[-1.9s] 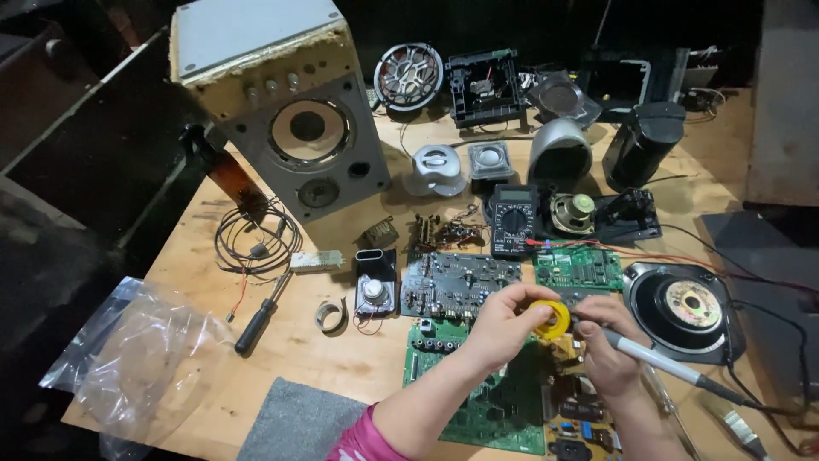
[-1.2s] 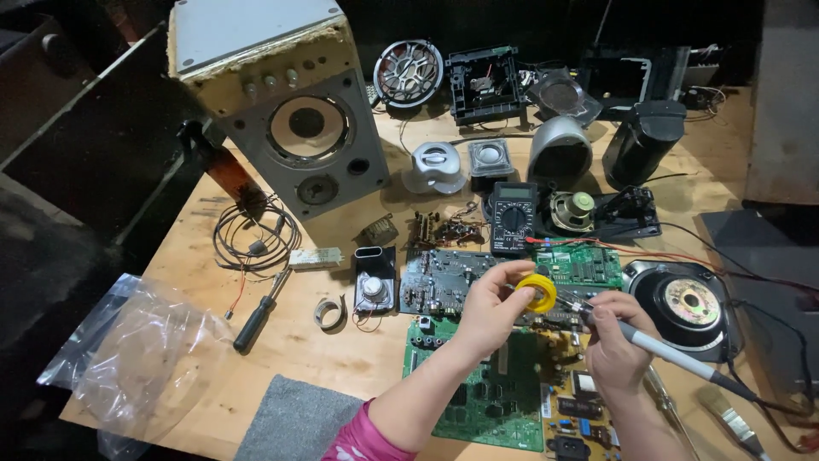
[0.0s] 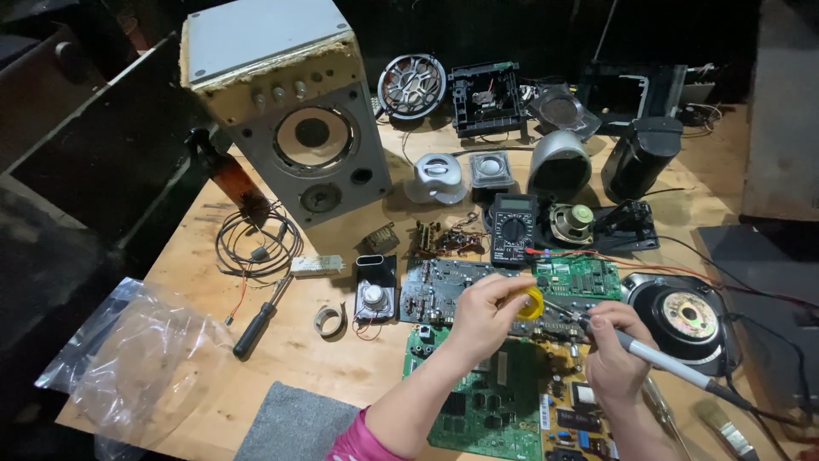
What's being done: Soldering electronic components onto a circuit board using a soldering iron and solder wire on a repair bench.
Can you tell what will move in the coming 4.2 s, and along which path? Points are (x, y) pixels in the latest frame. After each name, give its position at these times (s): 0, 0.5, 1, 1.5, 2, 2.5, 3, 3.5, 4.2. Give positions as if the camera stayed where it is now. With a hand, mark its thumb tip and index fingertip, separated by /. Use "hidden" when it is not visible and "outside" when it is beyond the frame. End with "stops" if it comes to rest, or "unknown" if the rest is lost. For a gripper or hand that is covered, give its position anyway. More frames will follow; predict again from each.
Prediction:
yellow solder wire spool: (529, 303) (501, 293) (514, 300) (521, 299) (522, 298) (521, 300) (520, 309) (532, 311) (533, 312)
white-handled soldering iron: (636, 348) (664, 346) (670, 330) (645, 329) (641, 330) (650, 332) (659, 328) (646, 325) (643, 327)
left hand: (524, 298)/(533, 280) (498, 282)/(508, 271) (511, 293)/(519, 282) (518, 294)/(522, 284) (519, 295)/(523, 285) (518, 297)/(521, 286) (521, 306)/(525, 295) (531, 307)/(534, 299) (532, 309)/(535, 300)
right hand: (598, 315)/(593, 323) (615, 310)/(620, 324) (631, 291)/(627, 300) (594, 299)/(598, 301) (589, 299)/(592, 300) (603, 296)/(602, 299) (610, 296)/(617, 297) (598, 302)/(605, 299) (595, 301)/(602, 301)

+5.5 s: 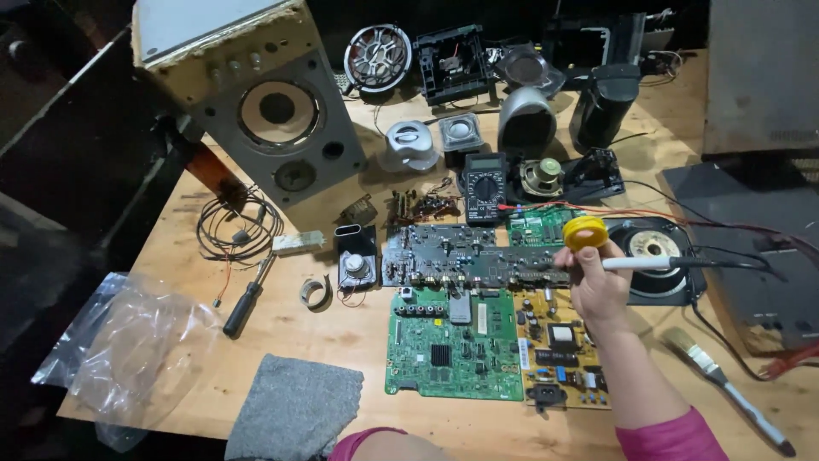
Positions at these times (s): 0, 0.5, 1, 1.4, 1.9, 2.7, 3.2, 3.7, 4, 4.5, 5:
yellow solder wire spool: (585, 234) (581, 235) (575, 244) (548, 251) (515, 246) (509, 251) (511, 253) (517, 253) (520, 252) (523, 253) (529, 252)
white-handled soldering iron: (619, 262) (617, 265) (616, 271) (586, 276) (667, 261) (616, 266) (620, 268) (620, 266) (628, 267) stops
right hand: (585, 245)/(577, 249) (583, 245)/(575, 246) (573, 253)/(565, 254) (548, 261)/(544, 253) (653, 238)/(619, 243) (575, 247)/(582, 244) (580, 245)/(584, 243) (579, 244)/(584, 245) (591, 242)/(594, 242) stops

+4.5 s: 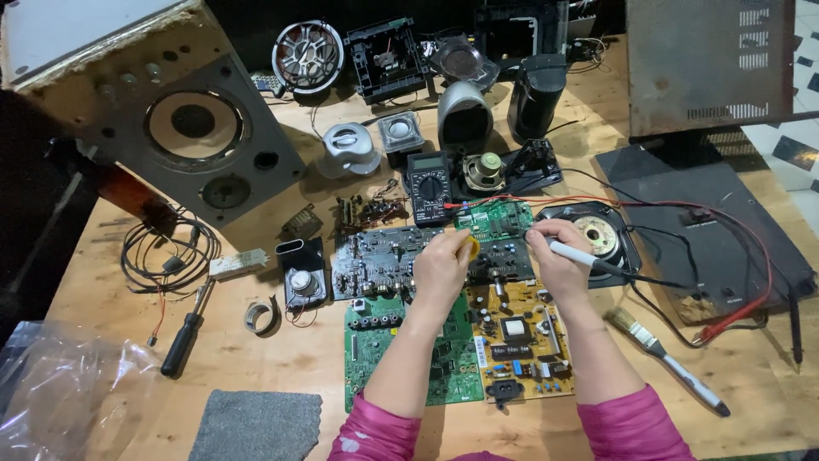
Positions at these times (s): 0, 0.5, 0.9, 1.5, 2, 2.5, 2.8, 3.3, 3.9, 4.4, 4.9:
yellow solder wire spool: (471, 246) (476, 245) (468, 248) (467, 249) (466, 249) (467, 249) (463, 249) (457, 247) stops
white-handled soldering iron: (566, 250) (569, 250) (583, 250) (577, 249) (576, 249) (574, 250) (570, 251) (569, 252) (561, 255) stops
left hand: (470, 245)/(470, 231) (478, 247)/(477, 234) (469, 244)/(471, 232) (467, 243)/(470, 232) (466, 243)/(468, 233) (465, 244)/(468, 236) (462, 242)/(465, 234) (455, 240)/(459, 234) (455, 243)/(459, 236) (453, 242)/(455, 234) (450, 241)/(453, 233)
right hand: (530, 230)/(533, 230) (534, 230)/(536, 231) (547, 225)/(548, 229) (541, 226)/(542, 235) (540, 226)/(542, 235) (536, 228)/(537, 237) (532, 232)/(534, 240) (530, 230)/(532, 243) (521, 235)/(523, 242) (515, 237)/(513, 241) (517, 237)/(515, 241)

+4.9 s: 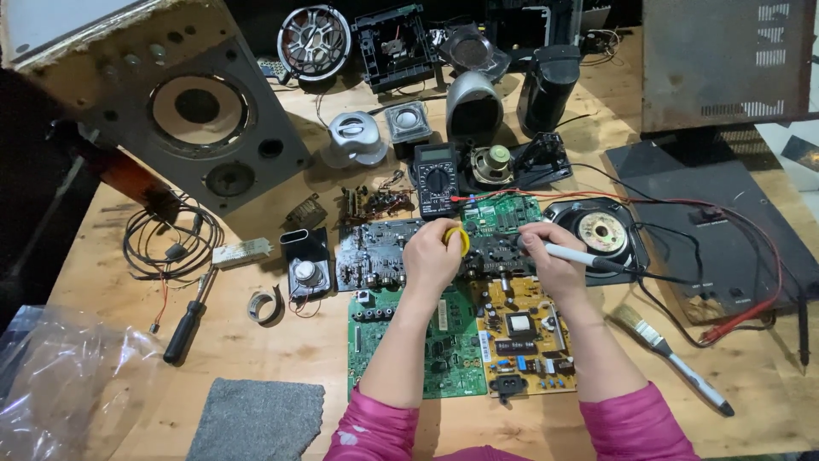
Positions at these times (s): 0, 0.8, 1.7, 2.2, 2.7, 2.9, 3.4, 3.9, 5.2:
yellow solder wire spool: (457, 241) (487, 236) (482, 244) (486, 241) (487, 240) (487, 240) (489, 240) (488, 239) (482, 215)
white-handled soldering iron: (563, 252) (618, 243) (591, 245) (594, 245) (595, 244) (592, 245) (588, 245) (587, 245) (603, 240)
left hand: (456, 234)/(459, 226) (486, 231)/(489, 221) (482, 238)/(484, 229) (486, 238)/(487, 228) (485, 236)/(487, 225) (489, 236)/(490, 226) (490, 236)/(491, 226) (488, 236)/(490, 226) (486, 212)/(489, 203)
right hand: (525, 231)/(522, 236) (578, 217)/(574, 224) (551, 224)/(549, 231) (555, 223)/(554, 230) (557, 222)/(556, 227) (553, 223)/(552, 227) (549, 224)/(550, 229) (548, 225)/(549, 229) (559, 224)/(570, 214)

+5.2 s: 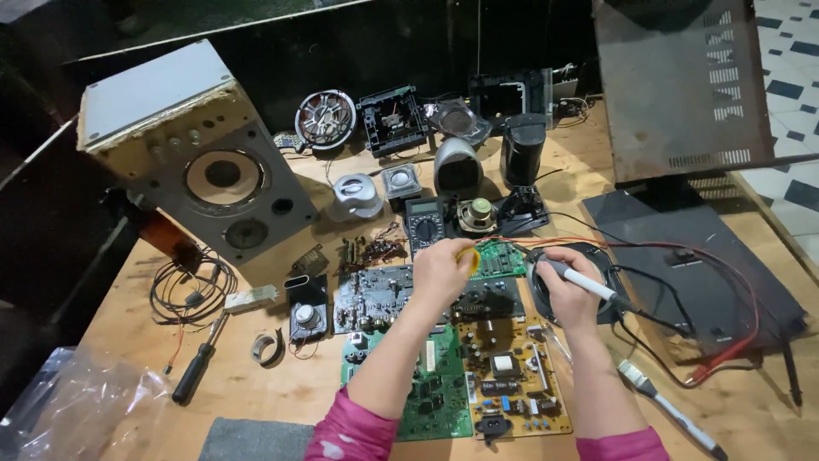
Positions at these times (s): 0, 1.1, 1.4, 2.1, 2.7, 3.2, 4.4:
yellow solder wire spool: (468, 259) (475, 262) (475, 262) (483, 263) (485, 263) (482, 267) (483, 273)
white-handled soldering iron: (578, 279) (561, 280) (559, 279) (578, 277) (570, 279) (575, 278) (579, 278)
left hand: (471, 256)/(474, 248) (476, 259)/(479, 250) (475, 259)/(479, 251) (482, 259)/(486, 251) (486, 261)/(490, 252) stops

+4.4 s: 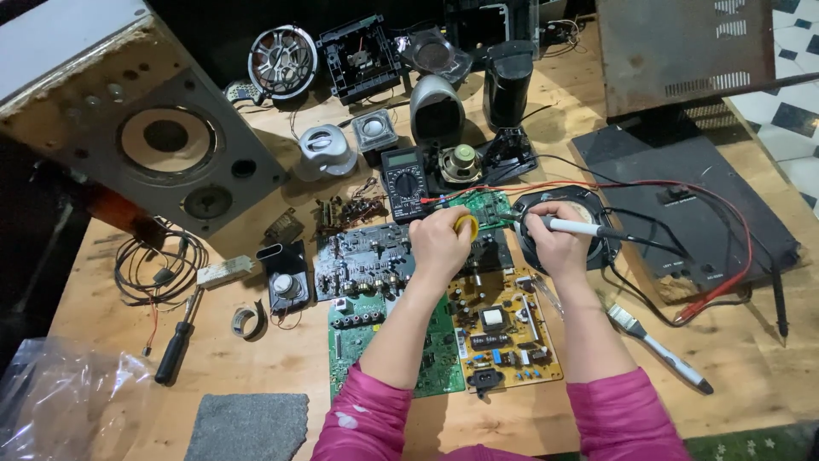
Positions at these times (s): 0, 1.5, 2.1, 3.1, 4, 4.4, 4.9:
yellow solder wire spool: (467, 227) (445, 249) (452, 252) (471, 264) (449, 257) stops
left hand: (467, 220)/(470, 211) (444, 242)/(447, 232) (452, 246)/(455, 236) (473, 260)/(473, 255) (452, 256)/(455, 248) stops
right hand: (531, 217)/(531, 213) (528, 214)/(526, 221) (544, 213)/(542, 223) (535, 214)/(534, 224) (520, 220)/(519, 228) stops

